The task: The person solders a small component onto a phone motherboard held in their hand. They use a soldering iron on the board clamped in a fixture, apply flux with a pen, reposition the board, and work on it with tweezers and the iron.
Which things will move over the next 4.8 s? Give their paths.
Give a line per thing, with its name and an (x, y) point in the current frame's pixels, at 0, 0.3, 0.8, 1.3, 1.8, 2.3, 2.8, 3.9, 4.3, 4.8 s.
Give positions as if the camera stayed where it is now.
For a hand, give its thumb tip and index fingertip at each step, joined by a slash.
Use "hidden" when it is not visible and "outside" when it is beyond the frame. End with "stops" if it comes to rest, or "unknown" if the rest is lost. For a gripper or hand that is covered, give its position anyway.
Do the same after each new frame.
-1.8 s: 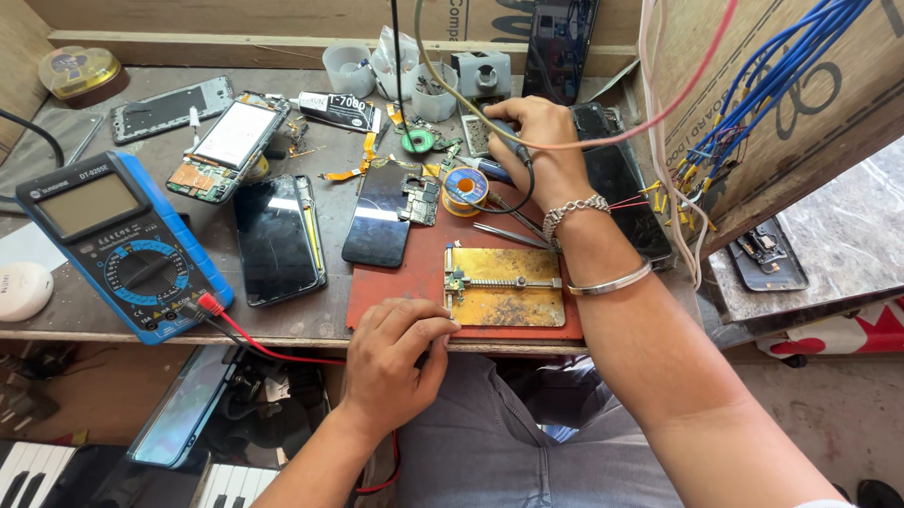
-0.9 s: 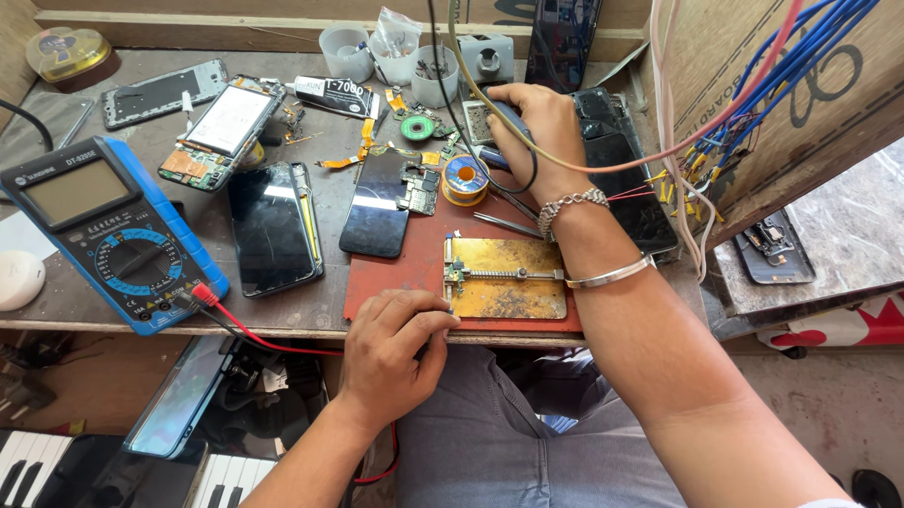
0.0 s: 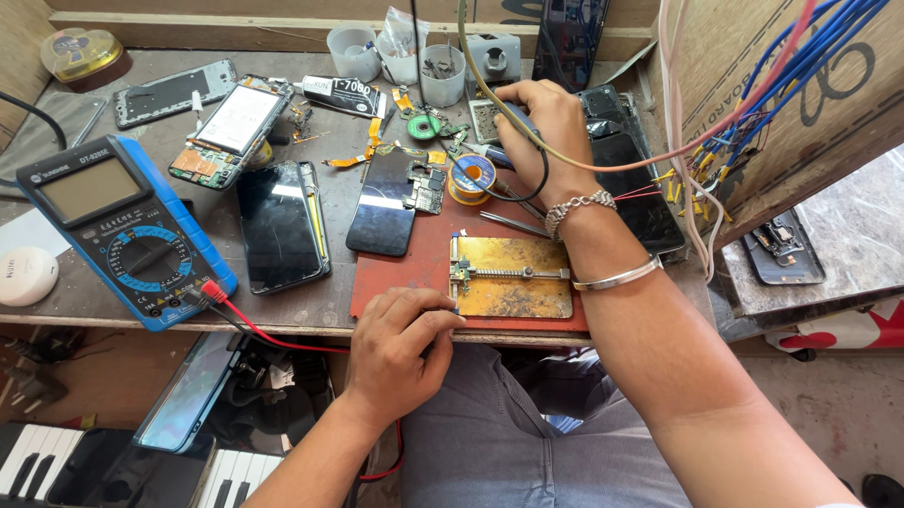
dark grey soldering iron: (521, 120) (519, 125) (515, 127) (545, 108) (594, 244) (596, 259) (587, 243) stops
right hand: (504, 116)/(501, 97) (507, 115)/(495, 98) (499, 120)/(498, 99) (520, 102)/(522, 82) (615, 233)/(562, 219) (616, 256)/(572, 239) (556, 235)/(559, 213) (547, 240)/(549, 213) stops

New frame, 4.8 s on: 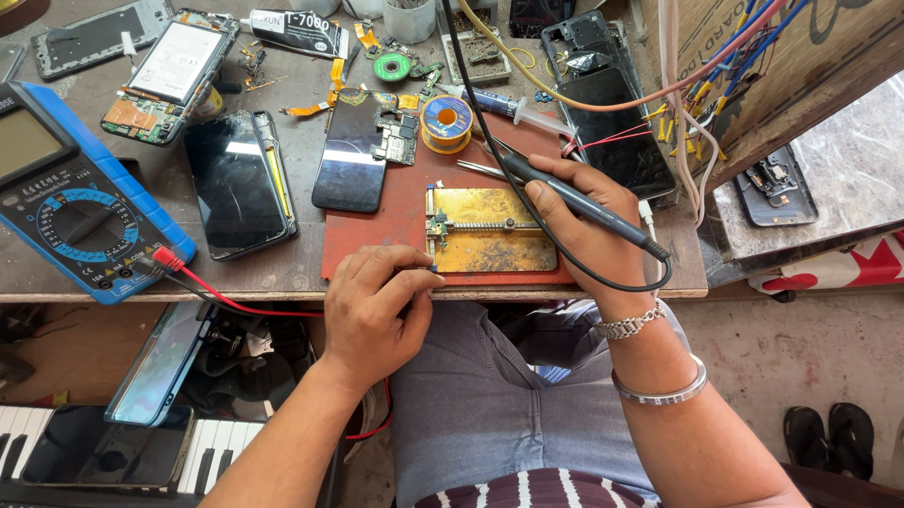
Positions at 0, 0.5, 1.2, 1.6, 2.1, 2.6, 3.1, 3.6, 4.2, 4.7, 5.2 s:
dark grey soldering iron: (571, 198) (596, 198) (596, 201) (579, 202) (568, 195) (556, 199) (557, 202) (585, 200) (627, 274) (619, 292) (617, 290)
silver metal tweezers: (490, 171) (490, 171) (490, 171) (490, 171) (479, 171) (481, 175) (424, 153) (315, 139) (390, 208) (375, 234) (388, 246)
right hand: (532, 188)/(534, 159) (563, 178)/(562, 156) (561, 175)/(562, 155) (545, 182)/(548, 158) (540, 179)/(543, 154) (531, 180)/(534, 155) (532, 185)/(533, 160) (555, 185)/(555, 160) (570, 253)/(573, 223) (561, 290)/(566, 265) (559, 277)/(569, 262)

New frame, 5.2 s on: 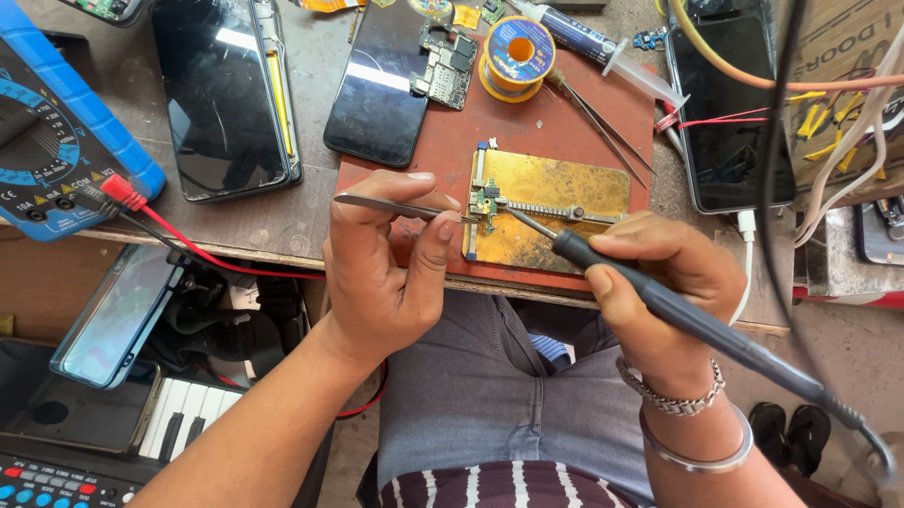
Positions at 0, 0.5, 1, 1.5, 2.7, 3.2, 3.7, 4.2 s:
dark grey soldering iron: (657, 296) (653, 294) (648, 291) (646, 288) (639, 283) (620, 272) stops
silver metal tweezers: (407, 210) (416, 205) (418, 203) (416, 200) (415, 200) (396, 189) stops
left hand: (448, 221)/(414, 182) (457, 215)/(427, 186) (463, 213)/(430, 182) (462, 210)/(431, 180) (457, 210)/(424, 178) (437, 201)/(405, 165) (427, 190)/(402, 159) (432, 190)/(406, 159)
right hand: (593, 267)/(607, 252) (576, 264)/(589, 240) (574, 259)/(588, 236) (574, 259)/(585, 235) (571, 251)/(581, 229) (553, 243)/(562, 223) (546, 241)/(552, 221) (542, 244)/(547, 225)

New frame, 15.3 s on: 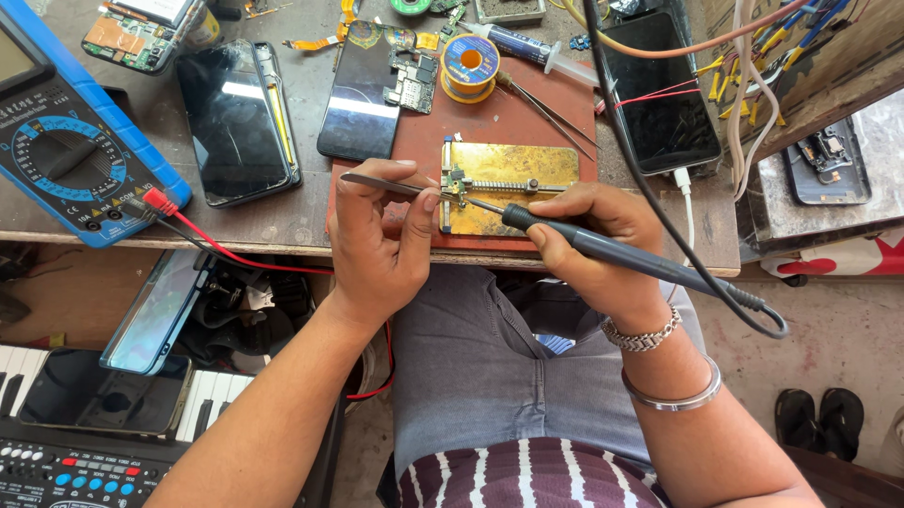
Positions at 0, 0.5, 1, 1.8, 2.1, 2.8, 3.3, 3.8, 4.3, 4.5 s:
dark grey soldering iron: (600, 247) (597, 248) (595, 249) (595, 253) (596, 252) (610, 243) (624, 256) (647, 279) (656, 289) (652, 289)
silver metal tweezers: (397, 188) (398, 187) (397, 188) (398, 189) (397, 188) (397, 188) (394, 206) (380, 254) (382, 284) (384, 284)
left hand: (428, 193)/(405, 169) (430, 195)/(406, 169) (431, 195)/(404, 169) (431, 196)/(405, 168) (429, 195)/(405, 170) (428, 195)/(405, 168) (428, 211)/(395, 184) (435, 246)/(390, 219) (443, 268)/(393, 243) (445, 267)/(397, 245)
right hand: (537, 231)/(540, 212) (534, 231)/(537, 212) (529, 234)/(534, 215) (528, 237)/(534, 217) (530, 237)/(535, 217) (547, 223)/(550, 202) (566, 230)/(575, 213) (600, 257)/(615, 242) (616, 282)/(635, 255) (610, 281)/(630, 255)

